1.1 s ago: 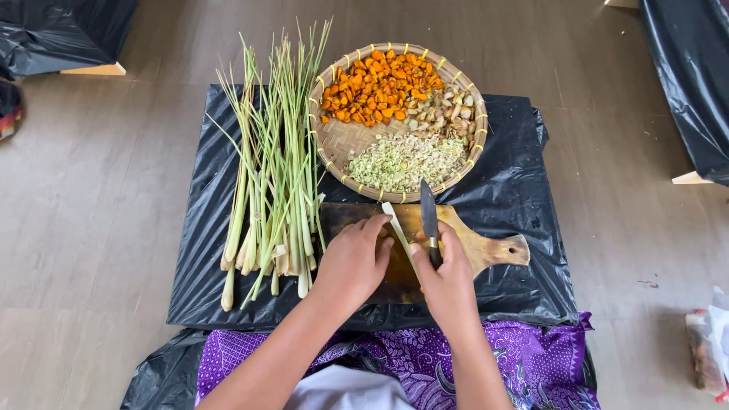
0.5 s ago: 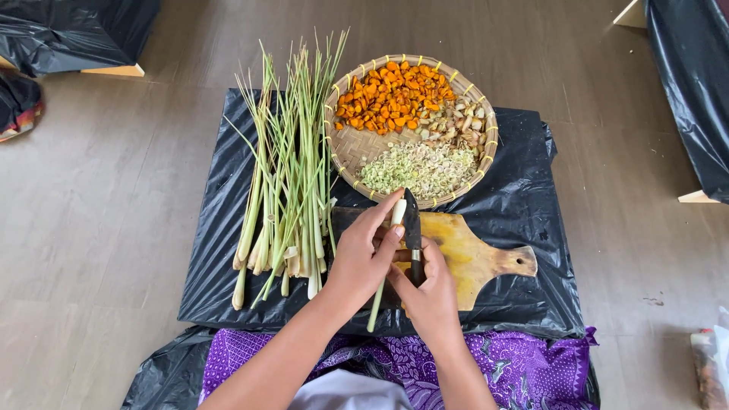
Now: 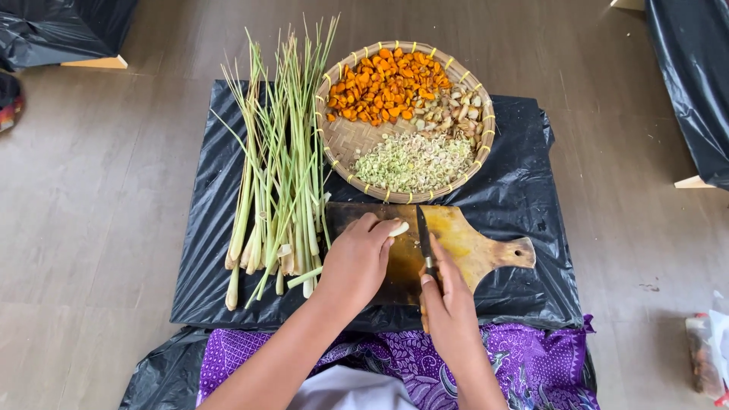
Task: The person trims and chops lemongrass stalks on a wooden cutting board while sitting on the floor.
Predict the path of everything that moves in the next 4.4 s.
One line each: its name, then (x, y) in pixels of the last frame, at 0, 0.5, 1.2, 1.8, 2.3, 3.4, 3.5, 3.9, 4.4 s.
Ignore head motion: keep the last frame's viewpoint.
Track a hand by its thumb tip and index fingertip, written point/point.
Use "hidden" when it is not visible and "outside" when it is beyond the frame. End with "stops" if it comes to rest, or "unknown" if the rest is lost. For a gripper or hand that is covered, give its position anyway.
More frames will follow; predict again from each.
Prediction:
small kitchen knife: (426, 247) (408, 251) (401, 232) (401, 231) (405, 245) (402, 241) (400, 238) (402, 243) (407, 255)
right hand: (425, 275)/(429, 233) (409, 284)/(412, 241) (403, 273)/(406, 239) (402, 272)/(404, 238) (405, 285)/(409, 253) (404, 290)/(408, 252) (401, 284)/(405, 247) (402, 289)/(407, 251) (409, 302)/(411, 266)

